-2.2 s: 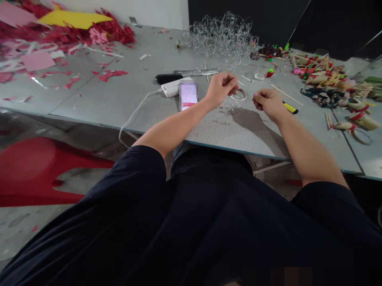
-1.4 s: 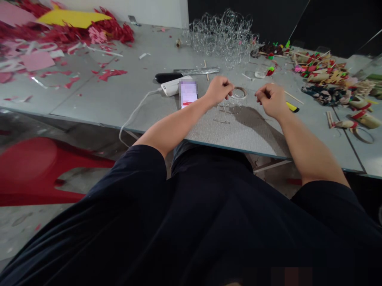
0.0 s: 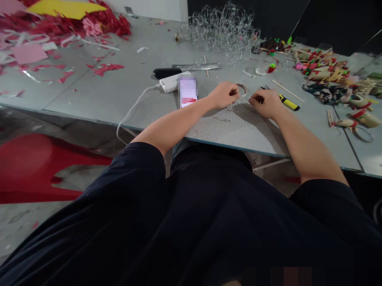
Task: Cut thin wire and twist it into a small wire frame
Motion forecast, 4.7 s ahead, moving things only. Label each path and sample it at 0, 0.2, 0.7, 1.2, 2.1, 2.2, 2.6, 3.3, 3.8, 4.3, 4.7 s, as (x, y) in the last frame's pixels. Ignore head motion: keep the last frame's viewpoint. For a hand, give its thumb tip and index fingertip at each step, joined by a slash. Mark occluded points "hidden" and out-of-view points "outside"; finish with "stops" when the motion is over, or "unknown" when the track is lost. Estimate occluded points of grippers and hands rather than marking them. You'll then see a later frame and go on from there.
left hand: (238, 96)/(235, 101) (238, 99)/(235, 102) (240, 102)/(236, 104) (239, 102)/(236, 104) (238, 104)/(236, 106) (238, 104)/(236, 106) (239, 103)/(238, 106) (237, 106)/(235, 108) (239, 101)/(237, 104) (240, 104)/(241, 103) (238, 108)/(240, 106)

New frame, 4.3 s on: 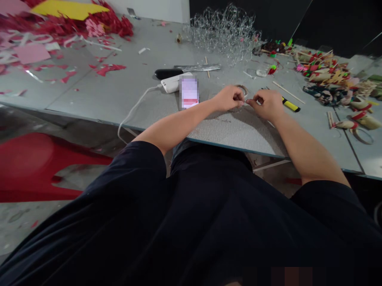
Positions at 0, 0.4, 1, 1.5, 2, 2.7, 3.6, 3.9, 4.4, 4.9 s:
left hand: (240, 105)/(241, 104) (239, 108)/(241, 107) (239, 110)/(240, 109) (240, 111)/(240, 109) (240, 110)/(240, 110) (241, 109)/(240, 112) (240, 110)/(238, 113) stops
right hand: (245, 98)/(249, 103) (245, 99)/(252, 105) (243, 101)/(253, 106) (244, 101)/(251, 106) (242, 105)/(251, 109) (241, 107)/(249, 111) (242, 110)/(246, 111) (240, 111)/(245, 111) (242, 107)/(246, 111) (245, 105)/(249, 110)

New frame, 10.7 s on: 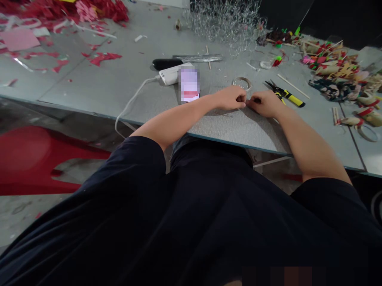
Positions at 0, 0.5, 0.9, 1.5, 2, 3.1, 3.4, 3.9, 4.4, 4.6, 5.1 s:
small silver wire frame: (238, 108) (238, 108) (238, 108) (239, 108) (239, 108) (239, 108) (239, 108) (239, 108) (239, 107) (239, 106) (239, 99)
thin white tape strip: hidden hidden hidden hidden hidden (247, 102) (247, 102) (247, 103) (247, 102) (248, 101) (252, 94)
left hand: (242, 106)/(243, 108) (242, 106)/(243, 107) (241, 107)/(244, 108) (242, 106)/(243, 108) (241, 107)/(244, 108) (242, 108)/(243, 109) (242, 108)/(244, 109) (242, 108)/(243, 109) (242, 107)/(243, 109) (243, 104)/(244, 105) (242, 93)/(243, 96)
right hand: (245, 103)/(254, 107) (243, 102)/(253, 107) (245, 103)/(253, 107) (241, 101)/(246, 105) (243, 102)/(252, 107) (241, 104)/(250, 107) (240, 105)/(249, 107) (240, 105)/(251, 106) (242, 104)/(252, 107) (244, 101)/(257, 105) (248, 91)/(259, 98)

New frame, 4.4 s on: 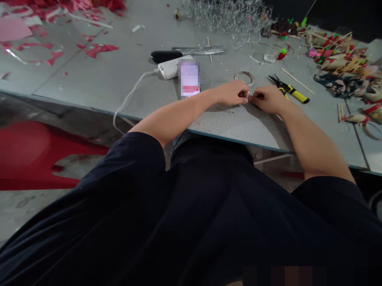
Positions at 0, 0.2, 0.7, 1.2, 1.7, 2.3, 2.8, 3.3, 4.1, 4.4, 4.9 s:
small silver wire frame: (241, 103) (241, 102) (241, 94) (237, 91) (237, 94) (237, 95) (234, 97) (236, 94) (238, 98) (239, 97) (238, 92)
thin white tape strip: (249, 98) (250, 97) (255, 89) (263, 82) (264, 85) (264, 89) (259, 88) (263, 88) (248, 90) (252, 86) (258, 77)
left hand: (244, 103)/(245, 104) (246, 100)/(246, 101) (244, 88)/(246, 91) (239, 74)/(241, 78) (238, 86)/(240, 88) (239, 90)/(239, 93) (235, 89)/(231, 92) (238, 85)/(236, 88) (243, 94)/(240, 97) (242, 95)/(241, 99) (241, 80)/(241, 86)
right hand: (244, 100)/(254, 103) (247, 97)/(260, 101) (251, 86)/(262, 94) (260, 77)/(265, 85) (261, 74)/(265, 87) (257, 80)/(266, 92) (257, 79)/(261, 94) (259, 76)/(262, 91) (245, 92)/(247, 96) (245, 90)/(252, 91) (256, 70)/(263, 87)

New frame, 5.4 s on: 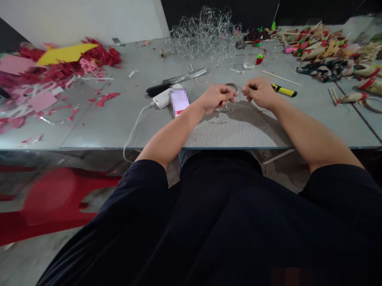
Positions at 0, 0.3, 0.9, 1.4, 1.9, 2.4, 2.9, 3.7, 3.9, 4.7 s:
small silver wire frame: (228, 103) (228, 103) (228, 105) (228, 106) (227, 101) (224, 103) (224, 103) (224, 108) (221, 110) (222, 100)
thin white tape strip: (243, 94) (242, 95) (247, 109) (246, 109) (239, 91) (237, 95) (238, 96) (240, 92) (240, 89) (238, 96)
left hand: (237, 93)/(235, 96) (242, 97)/(234, 99) (236, 89)/(233, 99) (240, 88)/(232, 101) (236, 86)/(232, 89) (232, 79)/(229, 81) (232, 78)/(229, 84) (225, 110)/(228, 110) (231, 102)/(229, 100) (230, 86)/(225, 90)
right hand: (237, 86)/(246, 94) (236, 86)/(245, 95) (234, 89)/(242, 99) (230, 91)/(242, 100) (235, 80)/(244, 94) (234, 92)/(239, 98) (228, 98)/(241, 98) (236, 82)/(246, 90) (238, 80)/(245, 90) (238, 75)/(244, 91)

